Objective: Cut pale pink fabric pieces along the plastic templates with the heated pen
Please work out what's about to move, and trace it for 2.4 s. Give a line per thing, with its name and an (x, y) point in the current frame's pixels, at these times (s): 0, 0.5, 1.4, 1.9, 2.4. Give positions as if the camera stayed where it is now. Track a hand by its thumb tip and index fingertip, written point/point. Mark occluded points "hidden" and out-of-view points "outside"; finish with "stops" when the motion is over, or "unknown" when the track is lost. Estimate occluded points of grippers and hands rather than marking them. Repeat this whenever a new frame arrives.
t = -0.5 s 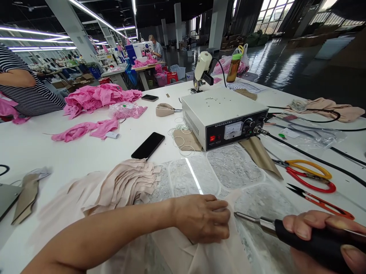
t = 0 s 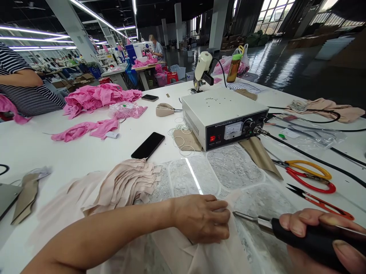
black heated pen with metal tip: hidden hidden (302, 237) (294, 223) (299, 221)

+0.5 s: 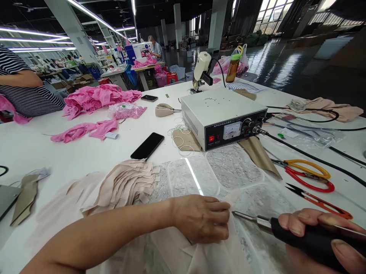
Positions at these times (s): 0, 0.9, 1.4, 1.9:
black heated pen with metal tip: hidden (300, 236) (292, 223) (297, 220)

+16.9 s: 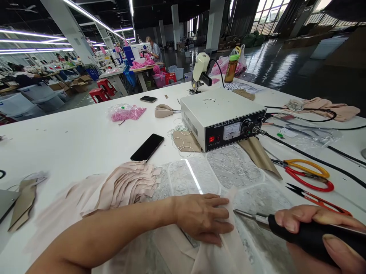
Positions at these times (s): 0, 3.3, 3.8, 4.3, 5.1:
black heated pen with metal tip: (297, 232) (297, 228) (330, 248) (365, 270) (365, 270)
pale pink fabric piece: (216, 249) (216, 249) (220, 260) (210, 264) (205, 257)
left hand: (221, 254)/(230, 228) (222, 253)/(233, 227) outside/(235, 247) outside (217, 237)/(211, 223)
right hand: (323, 238)/(318, 225) (299, 228)/(307, 222) unknown

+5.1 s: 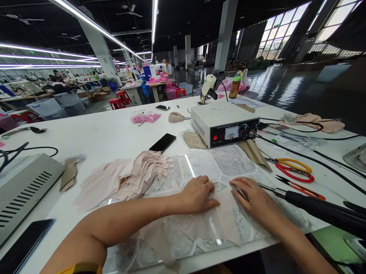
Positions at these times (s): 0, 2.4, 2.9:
pale pink fabric piece: (207, 221) (148, 224) (145, 234)
left hand: (217, 204)/(213, 195) (106, 230)/(117, 225) outside/(141, 239)

